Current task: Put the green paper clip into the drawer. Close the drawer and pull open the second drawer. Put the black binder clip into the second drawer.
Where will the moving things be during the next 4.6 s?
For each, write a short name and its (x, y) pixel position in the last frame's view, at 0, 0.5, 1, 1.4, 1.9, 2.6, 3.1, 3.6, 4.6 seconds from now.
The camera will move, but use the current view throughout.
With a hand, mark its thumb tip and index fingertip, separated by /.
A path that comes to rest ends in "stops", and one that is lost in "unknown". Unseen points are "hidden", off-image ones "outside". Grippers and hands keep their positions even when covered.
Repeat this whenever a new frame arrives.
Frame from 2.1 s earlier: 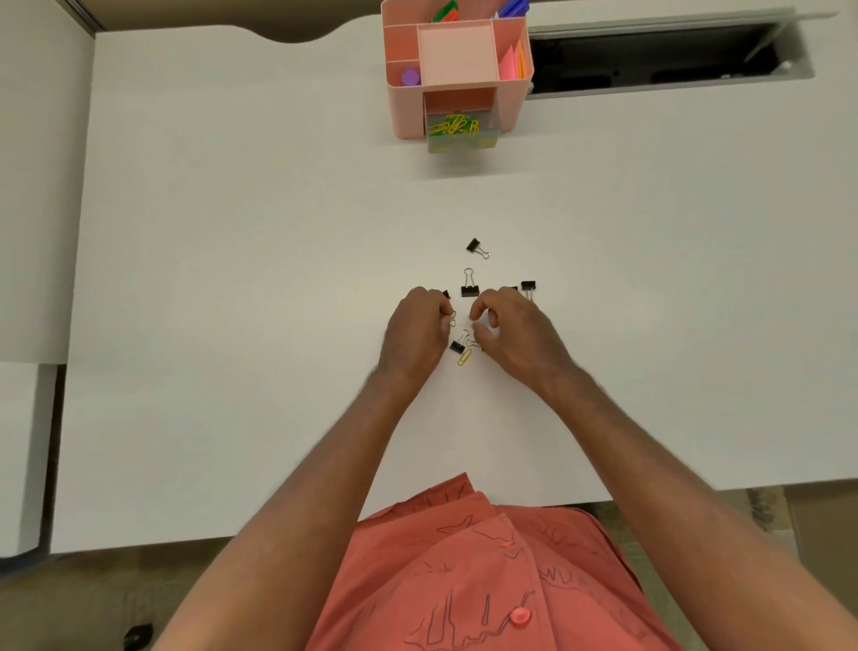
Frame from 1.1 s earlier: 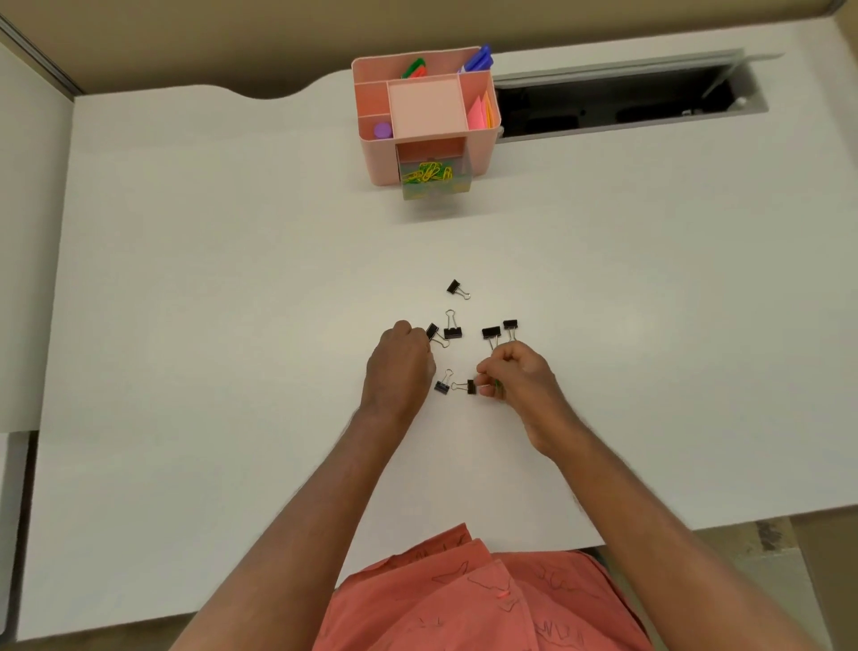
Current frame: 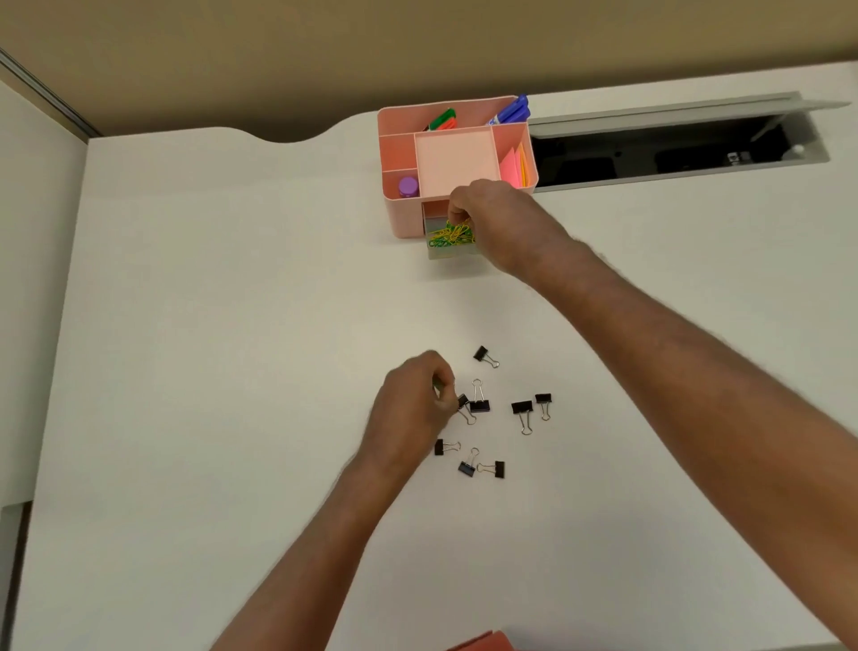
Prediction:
clear drawer of colored paper clips: (452, 239) (452, 239) (452, 239) (461, 209) (453, 206) stops
translucent gray drawer: hidden hidden hidden hidden (440, 219) (439, 223) (449, 239) (448, 243) (452, 249)
left hand: (439, 382)/(448, 383) (444, 211)/(456, 214) (410, 185)/(379, 175) (409, 193)/(384, 181) (407, 192)/(383, 181) (408, 191)/(381, 182) (406, 190)/(380, 180) (406, 191)/(381, 183) (442, 448)/(438, 398)
right hand: (476, 219)/(460, 221) (511, 241)/(492, 238) (489, 262)/(471, 264) (489, 196)/(461, 215) (471, 215)/(466, 209) (454, 258)/(458, 217) (464, 284)/(464, 241) (465, 290)/(464, 244) (538, 442)/(507, 384)

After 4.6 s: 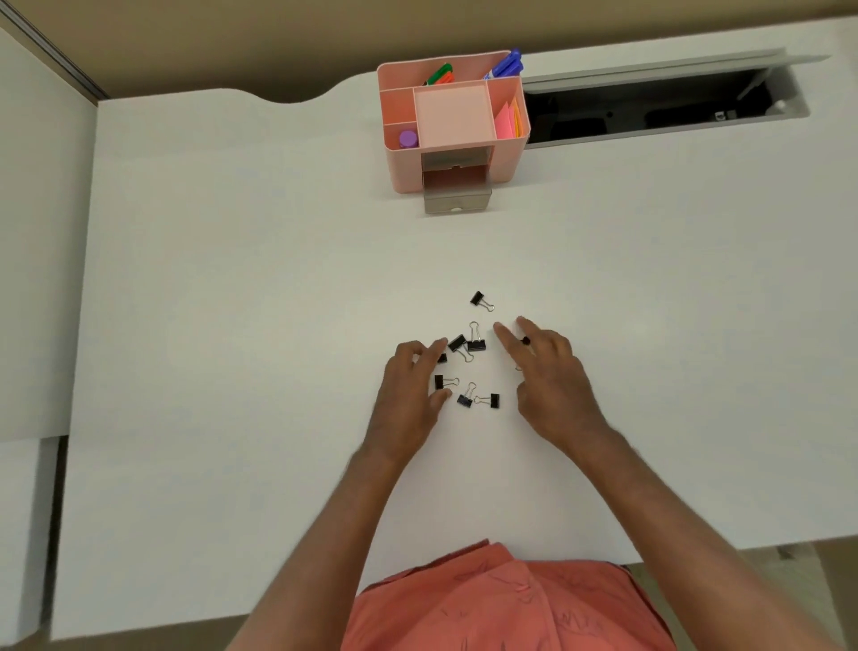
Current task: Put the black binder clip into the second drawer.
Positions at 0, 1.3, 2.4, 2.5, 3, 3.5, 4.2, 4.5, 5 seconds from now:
black binder clip: (526, 341) (563, 364) hidden hidden hidden hidden hidden hidden hidden
black binder clip: (465, 400) (465, 400) (466, 403) (460, 402) (424, 354) (419, 195) (447, 235) (447, 235) (448, 263)
black binder clip: (493, 400) (493, 400) (495, 404) (500, 405) (494, 204) (447, 192) (470, 195) stops
left hand: (446, 392)/(442, 345) (436, 389)/(446, 383) (455, 409)/(464, 400) (449, 407)/(462, 398) (424, 353)/(442, 339) (410, 201)/(434, 183) (439, 180)/(453, 165) (447, 246)/(454, 221) (445, 275)/(446, 268)
right hand: (536, 385)/(506, 332) (550, 367)/(537, 363) (492, 417)/(493, 401) (498, 413)/(496, 403) (481, 216)/(471, 206) (453, 190)/(441, 195) (496, 190)/(477, 187) (498, 267)/(485, 254) (486, 307)/(482, 300)

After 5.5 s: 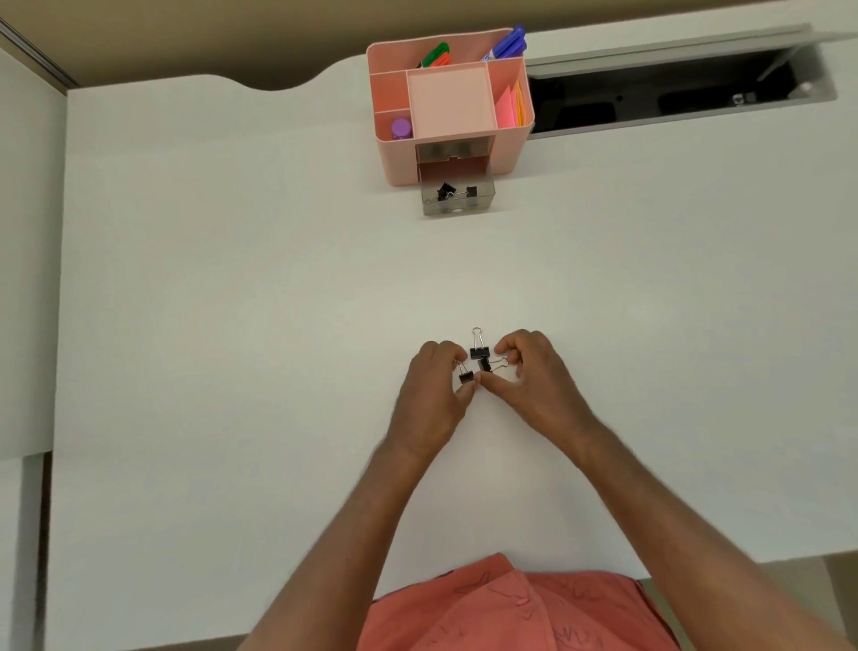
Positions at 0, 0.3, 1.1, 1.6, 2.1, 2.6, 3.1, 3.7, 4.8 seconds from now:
translucent gray drawer: (457, 196) (457, 196) (457, 196) (457, 196) (457, 196) (457, 196) (457, 196) (457, 196) (451, 170)
black binder clip: (503, 347) (513, 368) hidden hidden hidden hidden hidden hidden hidden
black binder clip: (480, 352) (480, 352) (475, 358) (476, 352) (482, 353) (495, 350) (503, 289) (449, 196) hidden
black binder clip: (485, 365) (492, 371) (484, 346) (497, 335) (498, 350) (507, 349) (516, 290) hidden hidden
black binder clip: (466, 376) (462, 377) (450, 371) (435, 354) (421, 323) hidden hidden hidden hidden
left hand: (472, 385)/(465, 363) (458, 381)/(463, 373) (446, 374)/(456, 364) (433, 366)/(437, 349) (421, 327)/(427, 303) (431, 190)/(452, 190) (442, 188)/(460, 181) (396, 134)/(376, 151) (401, 123)/(377, 121)
right hand: (480, 379)/(498, 356) (490, 379)/(499, 365) (476, 368)/(471, 344) (495, 341)/(494, 332) (481, 363)/(485, 348) (493, 364)/(491, 344) (501, 294)/(497, 273) (470, 191)/(445, 182) (479, 160)/(459, 172)

